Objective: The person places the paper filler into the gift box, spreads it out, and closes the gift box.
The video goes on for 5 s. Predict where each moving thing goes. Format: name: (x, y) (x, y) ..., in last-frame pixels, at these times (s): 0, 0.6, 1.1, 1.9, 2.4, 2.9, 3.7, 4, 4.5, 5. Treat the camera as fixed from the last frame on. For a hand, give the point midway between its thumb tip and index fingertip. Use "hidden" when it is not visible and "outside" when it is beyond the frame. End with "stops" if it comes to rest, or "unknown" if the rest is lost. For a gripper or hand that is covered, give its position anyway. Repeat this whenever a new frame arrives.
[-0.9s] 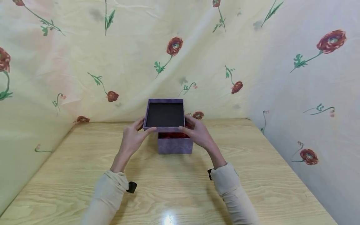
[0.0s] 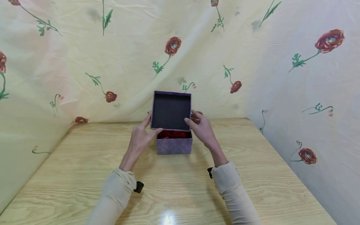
purple gift box lid with ribbon: (171, 111) (173, 109) (171, 108) (171, 110) (173, 112) (173, 117) (173, 123) stops
left hand: (162, 120) (163, 120) (162, 117) (158, 116) (160, 116) (161, 119) (163, 128) stops
right hand: (194, 114) (193, 110) (192, 110) (195, 111) (195, 115) (195, 122) (194, 130) stops

